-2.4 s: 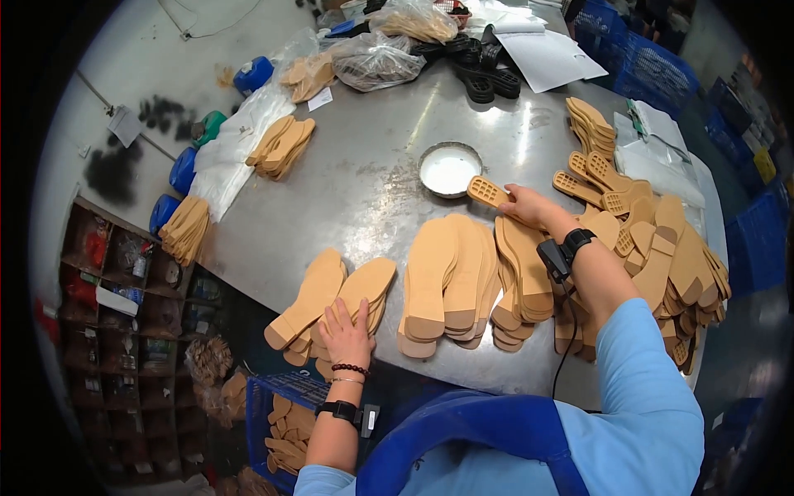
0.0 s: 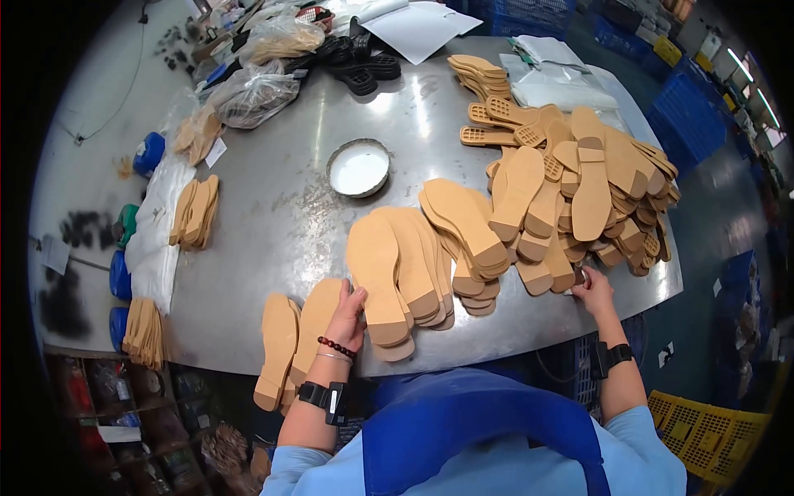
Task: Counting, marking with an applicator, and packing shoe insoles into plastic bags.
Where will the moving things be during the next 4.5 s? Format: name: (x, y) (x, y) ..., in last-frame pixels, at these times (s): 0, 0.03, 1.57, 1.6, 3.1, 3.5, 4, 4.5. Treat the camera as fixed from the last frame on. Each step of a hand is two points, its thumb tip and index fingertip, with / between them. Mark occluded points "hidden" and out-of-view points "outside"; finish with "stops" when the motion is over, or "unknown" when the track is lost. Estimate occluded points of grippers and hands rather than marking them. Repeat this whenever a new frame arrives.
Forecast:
metal clip applicator with white pad: (577, 280) (577, 279) (344, 230) (342, 219) (535, 299) (543, 299) stops
left hand: (360, 289)/(347, 279) (362, 289)/(350, 278) (389, 303)/(368, 276) (389, 302)/(370, 275) (383, 281)/(382, 280) (379, 280)/(381, 280) (361, 294)/(369, 285) (360, 294)/(370, 287)
right hand: (572, 288)/(581, 269) (570, 294)/(579, 276) (374, 249)/(369, 242) (371, 233)/(364, 227) (540, 302)/(546, 284) (443, 298)/(439, 269) (441, 313)/(416, 284) (434, 305)/(417, 271)

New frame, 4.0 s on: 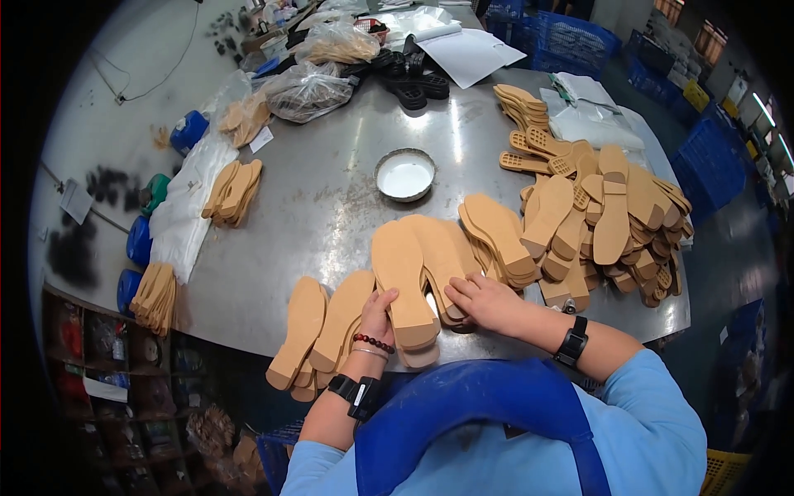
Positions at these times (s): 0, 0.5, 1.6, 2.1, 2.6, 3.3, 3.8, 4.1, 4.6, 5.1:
stack of tan soles: (403, 283) (402, 290) (409, 288) (369, 288) (337, 274) (348, 275) (346, 277) (333, 289) (319, 329) (329, 324)
tan shoe sole: hidden hidden hidden hidden hidden hidden hidden hidden (408, 260) (462, 249)
left hand: (394, 290)/(401, 284) (392, 291)/(402, 286) (423, 340)/(374, 283) (398, 329)/(385, 291) (359, 271)/(360, 236) (371, 268)/(381, 236) (323, 261)/(366, 238) (305, 281)/(337, 257) (294, 328)/(315, 307) (287, 324)/(321, 298)
right hand: (467, 318)/(449, 287) (463, 308)/(453, 274) (434, 334)/(415, 257) (385, 330)/(397, 261) (465, 231)/(447, 191) (443, 297)/(403, 300) (411, 339)/(389, 323) (416, 315)/(393, 298) (437, 299)/(424, 286) (422, 356)/(402, 329)

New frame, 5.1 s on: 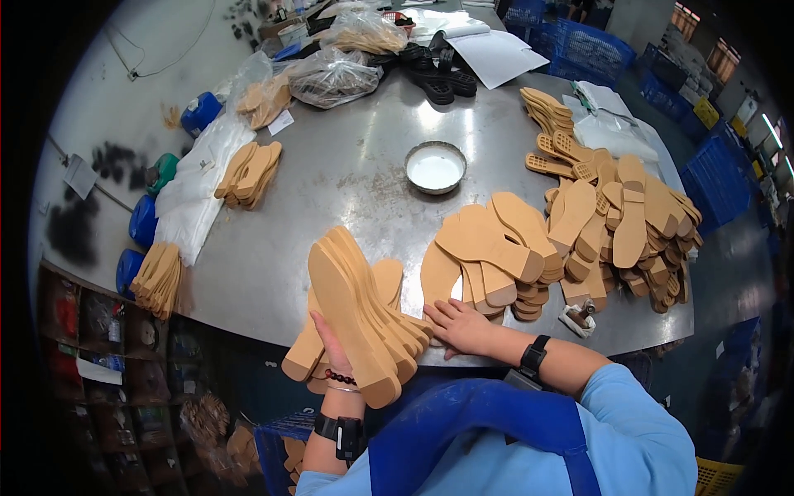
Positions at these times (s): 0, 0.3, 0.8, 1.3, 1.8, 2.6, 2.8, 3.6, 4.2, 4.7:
metal bowl of white liquid: (435, 167) (435, 167) (435, 167) (435, 167) (435, 167) (438, 159) (452, 142) (464, 124) stops
stack of tan soles: (361, 312) (361, 308) (427, 263) (473, 247) (408, 286) (384, 198) (395, 174) (405, 168) stops
stack of tan soles: (481, 267) (481, 267) (481, 267) (481, 267) (481, 267) (481, 267) (481, 267) (481, 267) (476, 254) (427, 271)
left hand: (311, 311)/(347, 287) (316, 301)/(362, 278) (397, 266)/(432, 247) (421, 232)/(456, 229) (372, 277)/(397, 270) (369, 194)/(385, 199) (383, 172)/(396, 177) (395, 232)/(395, 226) (457, 274)/(471, 281) (419, 260)/(456, 265)
right hand: (444, 350)/(425, 321) (471, 318)/(458, 269) (440, 326)/(447, 241) (574, 235)/(562, 214) (592, 224)/(575, 216) (465, 172)/(459, 175) (475, 155)/(470, 158) (513, 277)/(506, 244) (485, 299)/(496, 259) (453, 339)/(454, 293)

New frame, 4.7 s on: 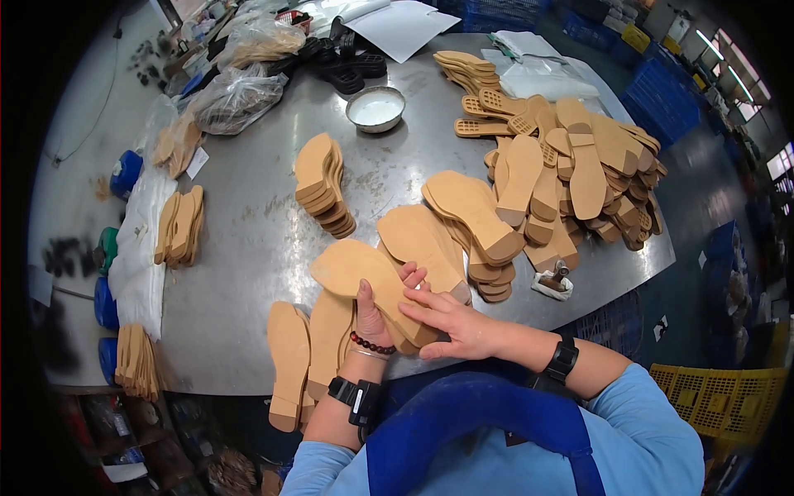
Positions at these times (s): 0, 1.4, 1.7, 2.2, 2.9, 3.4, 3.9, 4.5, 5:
stack of tan soles: (371, 291) (375, 295) (375, 291) (398, 284) (405, 262) (436, 253) (380, 237) (402, 186) (358, 173)
left hand: (362, 276)/(405, 267) (359, 305)/(400, 284) (347, 298)/(396, 270) (372, 298)/(408, 268) (368, 268)/(417, 241) (370, 229)/(427, 219) (368, 217)/(404, 199) (288, 183)/(281, 177) (302, 180)/(311, 173)
right hand: (424, 351)/(411, 301) (427, 343)/(418, 301) (478, 248)/(490, 209) (465, 265)/(470, 232) (475, 302)/(449, 253) (473, 242)/(416, 238) (525, 142)/(464, 146) (404, 174)/(391, 187) (359, 152)/(357, 165)

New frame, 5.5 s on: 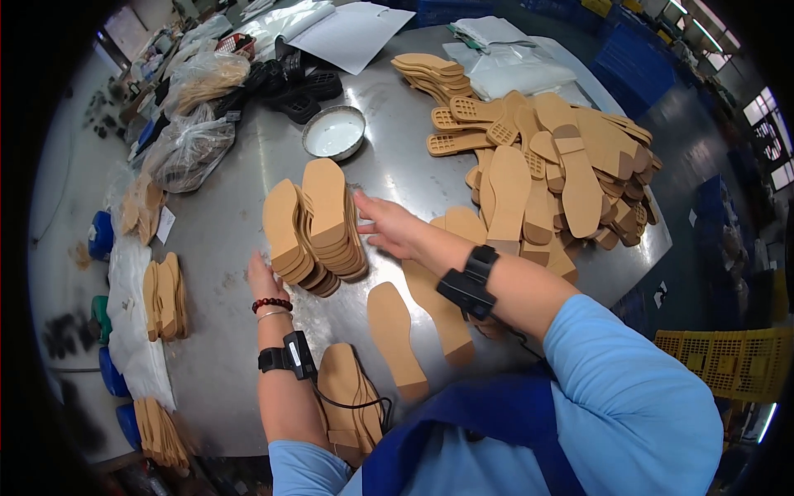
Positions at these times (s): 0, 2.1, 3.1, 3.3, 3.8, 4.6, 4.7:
metal clip applicator with white pad: (579, 339) (579, 339) (573, 309) (606, 266) (367, 100) (426, 105) (456, 107)
small stack of tan soles: (464, 227) (381, 359) (446, 307) (421, 288) (438, 287) (405, 229) (410, 221)
left hand: (258, 247)/(272, 243) (355, 355)/(396, 327) (428, 308)/(433, 286) (401, 286)/(405, 271) (437, 282)/(411, 271) (413, 233)/(386, 212) (411, 225)/(386, 205)
right hand: (365, 191)/(356, 199) (446, 350)/(446, 312) (545, 310)/(554, 286) (568, 269)/(560, 237) (363, 118)/(358, 99) (429, 113)/(428, 108) (453, 120)/(450, 114)

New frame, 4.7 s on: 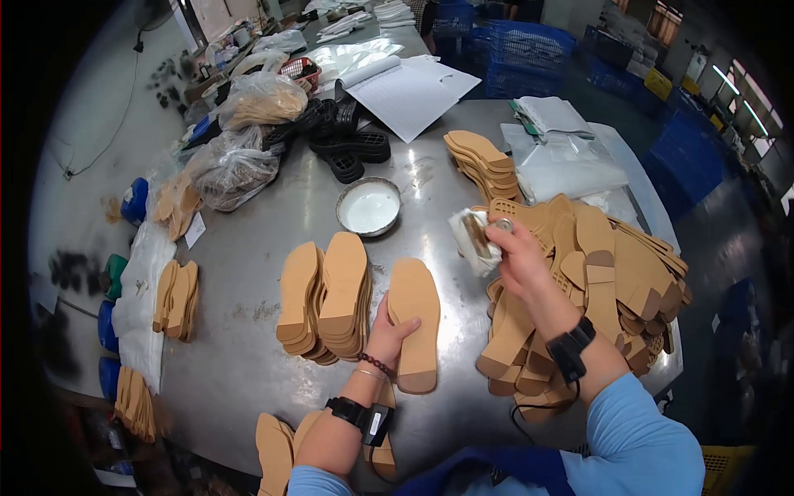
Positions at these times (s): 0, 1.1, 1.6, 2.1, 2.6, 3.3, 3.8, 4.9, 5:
metal clip applicator with white pad: (478, 239) (595, 422) (603, 415) (581, 407) (469, 373) (478, 406) (477, 357) (490, 415) (489, 403)
bunch of tan soles: hidden (504, 224) (514, 232) (515, 328) stops
tan sole with grid pattern: hidden hidden (538, 223) (563, 319) stops
tan shoe sole: (506, 335) (506, 335) (506, 335) (506, 335) (474, 431) (383, 433) stops
tan shoe sole: hidden hidden hidden (498, 425) (498, 425) (498, 425) (495, 412) (433, 317) (433, 317)
left hand: (417, 325)/(399, 296) (508, 240)/(534, 240) (482, 249)/(507, 232) (447, 428)/(415, 404) (483, 455)/(435, 428) (399, 465)/(360, 439) (497, 446)/(472, 409) (473, 390)/(451, 364) (494, 421)/(470, 389)
right hand: (482, 231)/(481, 220) (605, 419)/(609, 406) (611, 412)/(616, 398) (588, 399)/(590, 376) (469, 384)/(463, 374) (491, 401)/(492, 384) (489, 357)/(484, 345) (502, 409)/(500, 399) (501, 402)/(498, 392)

